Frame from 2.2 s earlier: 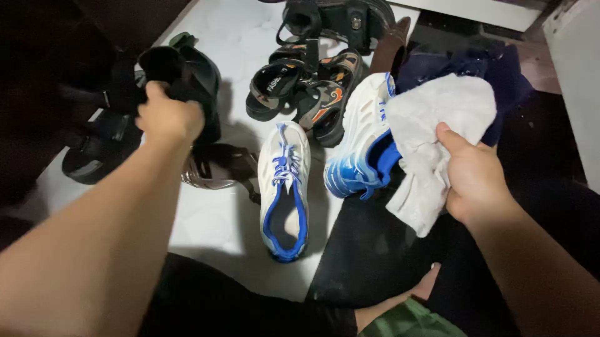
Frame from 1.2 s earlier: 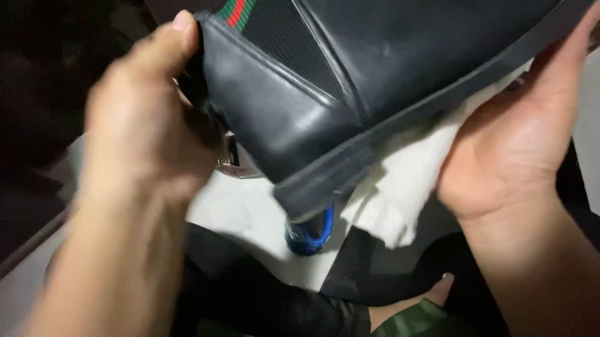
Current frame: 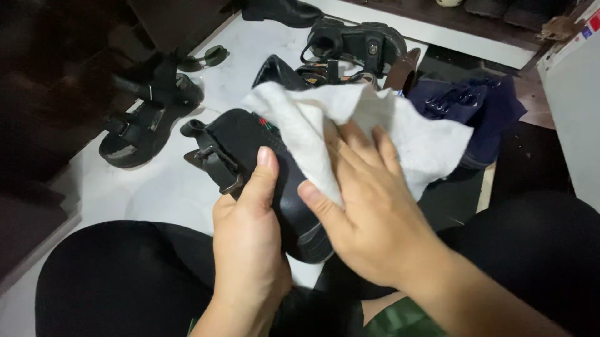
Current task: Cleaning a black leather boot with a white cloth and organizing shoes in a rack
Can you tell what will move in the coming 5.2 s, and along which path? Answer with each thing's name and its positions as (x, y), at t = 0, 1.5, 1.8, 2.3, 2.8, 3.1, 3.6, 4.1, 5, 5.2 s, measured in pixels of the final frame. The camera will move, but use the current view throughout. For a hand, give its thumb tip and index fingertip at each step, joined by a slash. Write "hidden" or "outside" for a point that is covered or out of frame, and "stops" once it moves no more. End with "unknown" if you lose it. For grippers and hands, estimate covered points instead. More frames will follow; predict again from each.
black leather ankle boot with striped elastic: (267, 164) (211, 153) (281, 157) (289, 132) (329, 103) (347, 168) (339, 187) (311, 302) (313, 167) (354, 167)
white cleaning cloth: (361, 126) (292, 103) (360, 64) (426, 231) (466, 130) (492, 51) (443, 52) (319, 114) (400, 15) outside
left hand: (262, 155)/(285, 152) (256, 159)/(280, 175) (221, 131)/(247, 129) (208, 119)/(210, 170) (162, 100)/(190, 61) (179, 112)/(261, 116) (286, 172)/(273, 164) (302, 169)/(230, 128) (313, 173)/(203, 121) (322, 177)/(228, 128)
right hand: (305, 187)/(312, 132) (252, 204)/(277, 140) (371, 86)/(374, 108) (419, 133)/(402, 131) (476, 86)/(461, 78) (510, 66)/(480, 64) (435, 79)/(421, 77) (272, 227)/(266, 132) (393, 57)/(397, 7) outside/(394, 9)

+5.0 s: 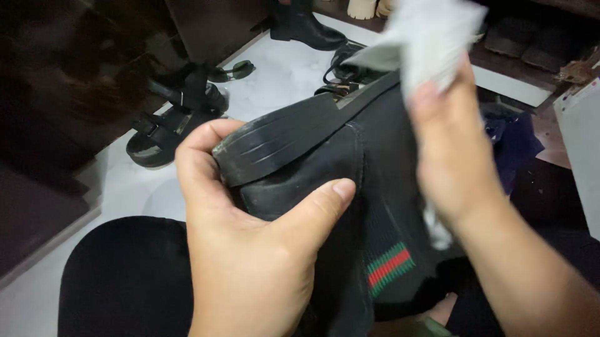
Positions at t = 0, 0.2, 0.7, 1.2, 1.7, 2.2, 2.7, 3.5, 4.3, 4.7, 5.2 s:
black leather ankle boot with striped elastic: (342, 178) (378, 182) (402, 216) (361, 177) (373, 221) (369, 216) (370, 219) (361, 205) (354, 202) (337, 203) (341, 198)
white cleaning cloth: (433, 47) (484, 34) (444, 72) (397, 62) (361, 66) (348, 89) (360, 82) (392, 80) (400, 90) (379, 77) (382, 86)
left hand: (346, 183)/(249, 128) (357, 187)/(270, 136) (356, 238)/(337, 183) (306, 194)/(302, 151) (360, 210)/(349, 182) (348, 223)/(343, 187) (346, 223)/(343, 181) (345, 217)/(340, 181) (358, 226)/(336, 185) (356, 219)/(324, 185) (357, 213)/(329, 183)
right hand: (425, 84)/(429, 40) (483, 34)/(423, 40) (433, 75)/(397, 93) (388, 107)/(368, 138) (355, 124)/(342, 124) (342, 138)/(332, 145) (350, 127)/(344, 125) (382, 120)/(353, 120) (384, 114)/(352, 115) (350, 124)/(315, 139) (347, 113)/(324, 125)

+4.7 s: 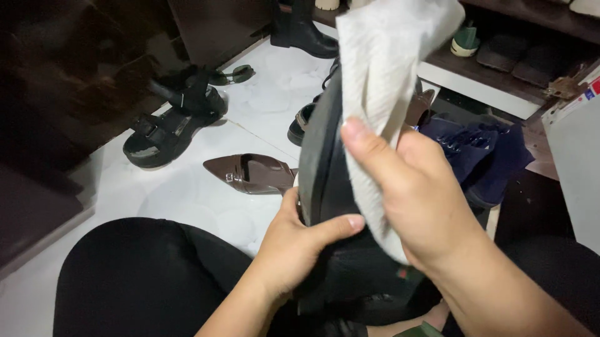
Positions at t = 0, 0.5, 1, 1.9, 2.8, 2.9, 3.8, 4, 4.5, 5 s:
black leather ankle boot with striped elastic: (337, 206) (341, 201) (344, 197) (344, 201) (340, 201) (341, 201) (330, 220) (262, 147) (260, 152) (271, 104)
white cleaning cloth: (386, 84) (388, 93) (385, 107) (381, 97) (376, 94) (374, 99) (371, 108) (284, 178) (316, 94) (340, 176)
left hand: (357, 221)/(324, 188) (358, 215)/(330, 186) (356, 218)/(331, 190) (349, 218)/(339, 186) (352, 221)/(338, 189) (354, 221)/(336, 188) (344, 208)/(325, 186) (277, 178)/(288, 168) (282, 141)/(313, 139) (261, 114)/(297, 113)
right hand: (357, 127)/(321, 141) (354, 117)/(329, 129) (368, 110)/(339, 133) (376, 101)/(342, 126) (369, 99)/(333, 119) (367, 102)/(335, 129) (353, 131)/(339, 137) (304, 233)/(302, 198) (321, 154)/(323, 96) (323, 242)/(313, 220)

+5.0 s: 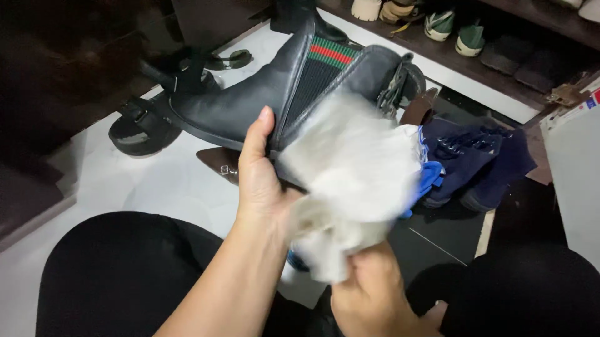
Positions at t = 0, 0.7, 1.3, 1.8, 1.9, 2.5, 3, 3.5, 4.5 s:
black leather ankle boot with striped elastic: (277, 98) (274, 117) (280, 120) (289, 116) (290, 121) (351, 169) (331, 148) (345, 187) (354, 184)
white cleaning cloth: (347, 178) (388, 106) (390, 120) (483, 105) (516, 87) (401, 57) (396, 83) (394, 85) (384, 67)
left hand: (266, 108)/(304, 109) (300, 131)/(324, 128) (313, 140)/(332, 136) (300, 133)/(311, 131) (320, 148)/(299, 127) (369, 212)/(351, 151) (338, 180)/(313, 144) (364, 204)/(329, 163) (372, 204)/(331, 147)
right hand: (327, 246)/(317, 222) (358, 116)/(345, 117) (363, 138)/(346, 136) (483, 109)/(468, 105) (550, 90)/(525, 72) (350, 102)/(355, 122) (347, 127)/(383, 165) (349, 124)/(353, 142) (348, 91)/(338, 117)

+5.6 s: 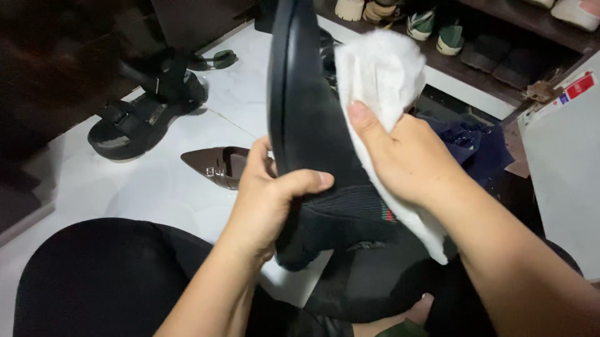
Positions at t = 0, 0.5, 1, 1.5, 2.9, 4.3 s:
black leather ankle boot with striped elastic: (319, 145) (302, 156) (286, 141) (253, 84) (230, 113) (230, 113)
white cleaning cloth: (382, 94) (383, 132) (357, 92) (284, 53) (374, 226) (412, 296)
white and blue sneaker: (294, 261) (294, 261) (294, 261) (294, 261) (303, 152) (313, 166)
white and blue sneaker with tag: (371, 135) (371, 135) (371, 135) (371, 135) (371, 135) (360, 177)
left hand: (326, 180)/(301, 141) (289, 151)/(308, 159) (267, 117)/(277, 146) (239, 92)/(265, 104) (341, 231)/(337, 186) (324, 244)/(340, 212)
right hand: (354, 101)/(362, 126) (363, 145)/(342, 145) (332, 115)/(329, 98) (288, 73)/(274, 64) (382, 211)/(391, 205) (340, 275)/(335, 244)

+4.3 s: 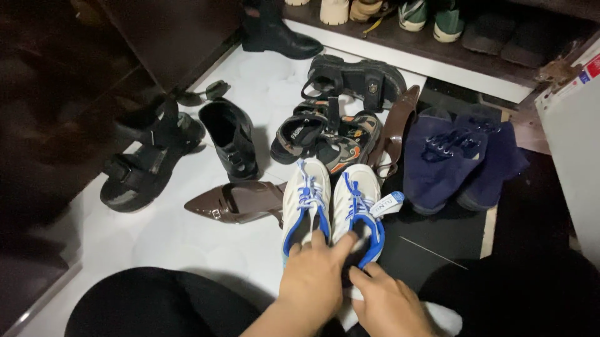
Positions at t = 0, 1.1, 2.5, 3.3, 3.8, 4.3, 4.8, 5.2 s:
white cleaning cloth: (439, 318) (383, 247) (321, 121) (319, 120) (318, 113) (325, 111) (357, 53) (359, 88)
black leather ankle boot with striped elastic: (277, 33) (277, 33) (277, 33) (277, 33) (268, 24) (264, 32) (298, 28) (326, 144)
left hand: (337, 276)/(349, 239) (329, 273)/(325, 269) outside outside (264, 4)/outside (253, 14)/(244, 8) outside (327, 114)/(338, 128)
right hand: (360, 302)/(350, 269) (402, 235)/(392, 229) (316, 123)/(335, 86) (317, 120)/(333, 100) (318, 110)/(333, 93) (325, 109)/(339, 88) (359, 51)/(368, 29) (359, 101)/(363, 77)

